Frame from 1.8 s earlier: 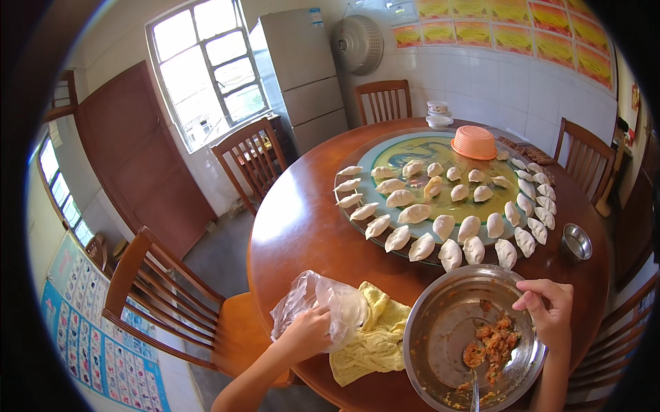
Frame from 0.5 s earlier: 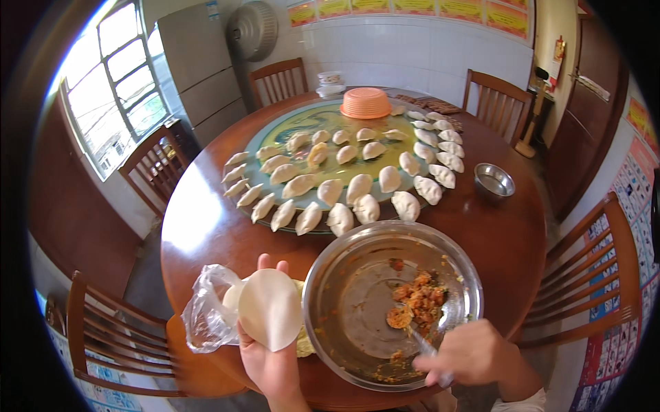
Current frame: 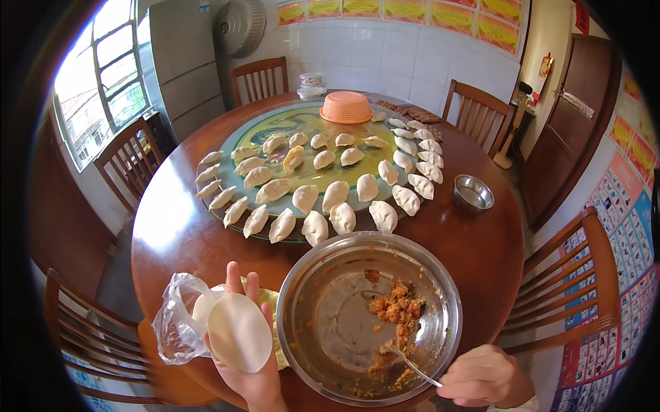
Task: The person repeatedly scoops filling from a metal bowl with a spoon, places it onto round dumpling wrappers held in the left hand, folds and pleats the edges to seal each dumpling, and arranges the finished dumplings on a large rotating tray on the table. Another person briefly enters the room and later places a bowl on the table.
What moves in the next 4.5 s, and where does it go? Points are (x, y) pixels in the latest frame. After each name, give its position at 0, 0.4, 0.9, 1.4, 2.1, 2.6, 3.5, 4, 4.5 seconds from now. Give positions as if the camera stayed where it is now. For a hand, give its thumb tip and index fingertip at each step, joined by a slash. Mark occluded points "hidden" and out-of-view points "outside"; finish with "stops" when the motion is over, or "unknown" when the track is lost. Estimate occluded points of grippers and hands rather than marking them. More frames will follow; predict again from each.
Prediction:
metal spoon: (410, 365) (441, 346) (404, 342) (368, 291) (356, 358) (428, 279) (393, 328) (420, 287) (424, 269)
round dumpling wrapper: (240, 332) (257, 340) (269, 342) (260, 342) (309, 332) (287, 325) (256, 319) (263, 321) (272, 324)
left hand: (206, 316)/(222, 273) (224, 321)/(234, 279) (234, 335)/(240, 286) (229, 327)/(235, 286) (284, 308)/(308, 276) (259, 300)/(281, 270) (227, 303)/(247, 268) (233, 302)/(255, 269) (245, 301)/(269, 268)
right hand: (447, 394)/(440, 384) (485, 359)/(477, 357) (450, 308)/(432, 324) (425, 254)/(407, 267) outside/(433, 407) (514, 292)/(486, 288) (433, 277)/(422, 296) (486, 231)/(471, 244) (498, 226)/(483, 235)

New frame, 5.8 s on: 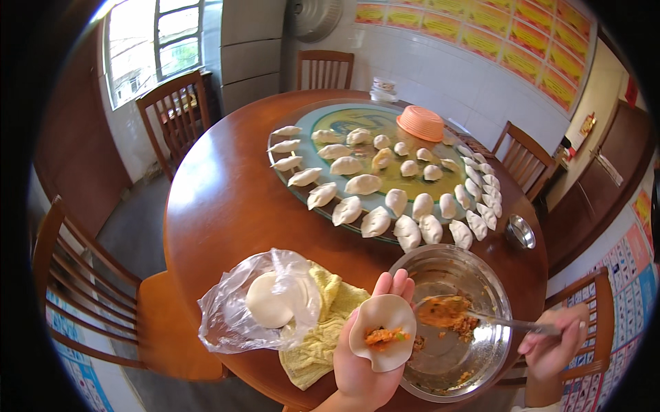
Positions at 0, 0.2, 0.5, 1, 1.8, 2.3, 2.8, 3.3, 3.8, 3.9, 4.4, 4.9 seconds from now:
metal spoon: (487, 319) (450, 353) (455, 352) (455, 362) (454, 344) (474, 329) (466, 337) (501, 308) (484, 340) (480, 348) (477, 354) (476, 332)
round dumpling wrapper: (383, 333) (390, 334) (390, 333) (360, 327) (364, 325) hidden hidden hidden (362, 327) (363, 326) (365, 327) (372, 328)
left hand: (366, 304)/(387, 272) (374, 305)/(397, 277) (372, 306)/(395, 278) (333, 305)/(356, 271) (337, 303)/(359, 269) unknown
right hand: (577, 320)/(559, 319) (530, 387)/(525, 377) (527, 387)/(526, 376) (495, 393)/(491, 385) (497, 299)/(486, 312) (523, 299)/(505, 314) (504, 308)/(487, 323) (546, 296)/(531, 304) (525, 333)/(511, 339) (526, 326)/(510, 339) (525, 325)/(510, 338) (541, 293)/(525, 305)

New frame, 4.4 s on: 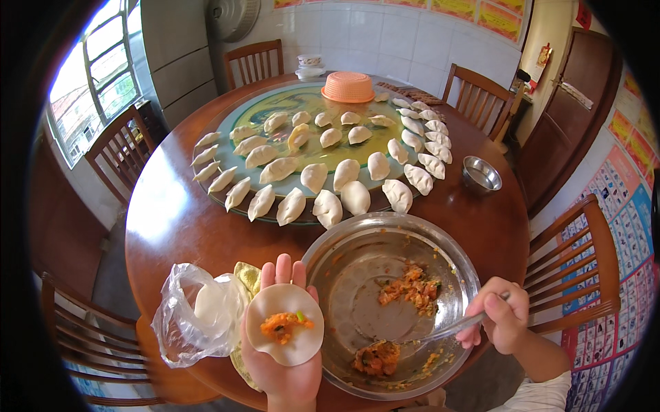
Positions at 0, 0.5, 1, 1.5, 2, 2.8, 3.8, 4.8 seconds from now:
metal spoon: (433, 337) (430, 308) (368, 376) (410, 318) (464, 215) (472, 227) (470, 228) (473, 233)
round dumpling wrapper: (285, 324) (291, 325) (312, 325) (313, 321) (270, 295) (272, 307) stops
left hand: (249, 305)/(265, 264) (254, 306)/(278, 265) (275, 304)/(305, 268) (276, 298)/(307, 261) (233, 273)/(258, 237) (231, 286)/(263, 246) stops
right hand: (491, 293)/(474, 311) (508, 248)/(489, 266) outside (531, 352)/(518, 331) (574, 241)/(549, 236) (565, 248)/(545, 243) stops

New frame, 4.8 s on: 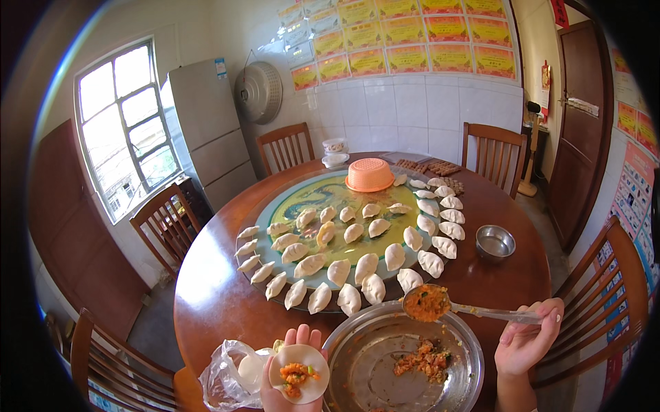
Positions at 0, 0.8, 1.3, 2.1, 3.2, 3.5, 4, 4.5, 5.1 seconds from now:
metal spoon: (470, 310) (420, 396) stops
round dumpling wrapper: (299, 373) (298, 368) (309, 357) (304, 360) (306, 362) (304, 362) (303, 363) hidden hidden
left hand: (269, 359)/(294, 331) (274, 352)/(292, 326) (282, 340)/(305, 313) (277, 340)/(299, 315) (280, 341)/(302, 315) (277, 342)/(303, 316) (274, 344)/(304, 316) unknown
right hand: (559, 308)/(539, 309) outside/(475, 410) (494, 226)/(495, 214) (367, 243)/(347, 213) (377, 253)/(358, 225) (378, 252)/(360, 222) (380, 251)/(364, 220) (380, 250)/(364, 221) (391, 249)/(379, 215)

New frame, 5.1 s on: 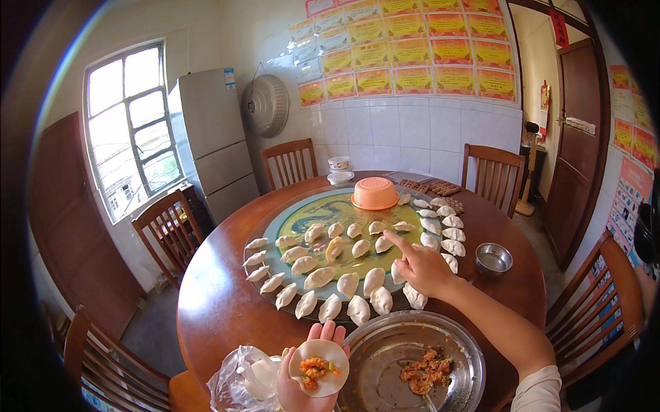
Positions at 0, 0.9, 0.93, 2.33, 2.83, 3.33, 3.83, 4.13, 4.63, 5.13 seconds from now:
round dumpling wrapper: hidden (320, 368) (319, 368) (348, 374) (363, 388) (381, 396) (391, 396) (393, 402) (399, 377) (407, 361)
right hand: (398, 264)/(389, 232) (413, 267)/(407, 237) (413, 267)/(407, 237) outside/(379, 400) outside/(413, 401) (419, 405)/(421, 404) (412, 391)/(413, 386) (395, 388)/(396, 379) (407, 374)/(413, 366) (418, 353)/(410, 345)

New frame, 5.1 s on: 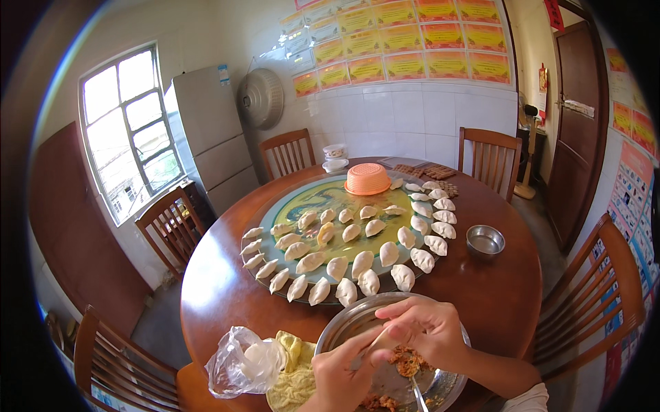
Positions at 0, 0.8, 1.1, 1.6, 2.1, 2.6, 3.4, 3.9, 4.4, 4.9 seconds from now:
round dumpling wrapper: (385, 341) (385, 331) (392, 332) (378, 333) (379, 338) (370, 342) (372, 349) stops
left hand: (376, 346)/(372, 334) (363, 331)/(362, 329) (376, 342)/(375, 330) (358, 334)/(362, 334) (362, 340)/(356, 332) (362, 343)/(358, 337) (372, 350)/(370, 344) stops
right hand: (392, 332)/(387, 325) (388, 329)/(382, 324) (381, 336)/(379, 309) (389, 330)/(385, 326) (377, 344)/(376, 336) (380, 341)/(379, 336) (406, 340)/(401, 308) stops

